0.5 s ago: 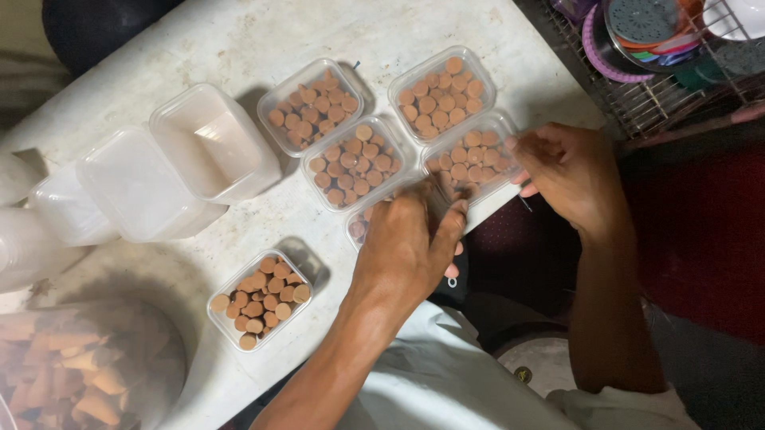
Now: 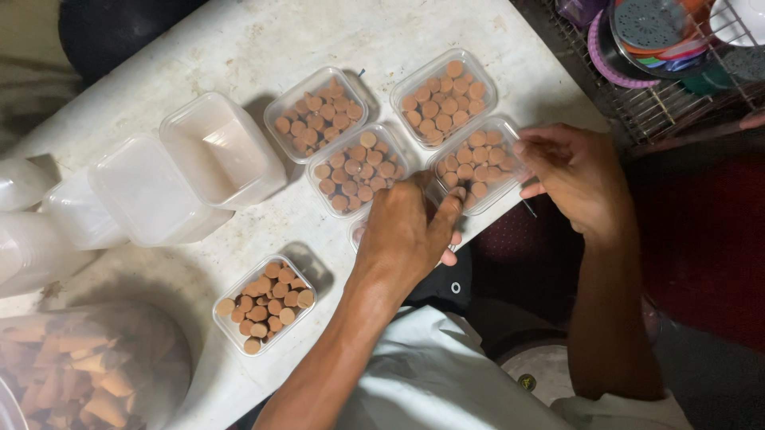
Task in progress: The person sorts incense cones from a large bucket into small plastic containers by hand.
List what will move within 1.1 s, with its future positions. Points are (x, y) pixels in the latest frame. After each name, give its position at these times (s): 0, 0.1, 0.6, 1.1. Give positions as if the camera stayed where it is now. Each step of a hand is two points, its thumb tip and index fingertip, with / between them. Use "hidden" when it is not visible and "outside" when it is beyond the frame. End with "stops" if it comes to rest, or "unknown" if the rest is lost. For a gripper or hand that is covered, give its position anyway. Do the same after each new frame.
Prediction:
small lidded plastic container of incense cones: (445, 98) (445, 98) (437, 96) (428, 97)
left hand: (460, 192)/(457, 196) (459, 187)/(448, 189) (430, 99)/(422, 98) (428, 133)/(413, 108)
right hand: (516, 148)/(514, 139) (517, 144)/(515, 137) (484, 89)/(482, 78) (476, 88)/(482, 74)

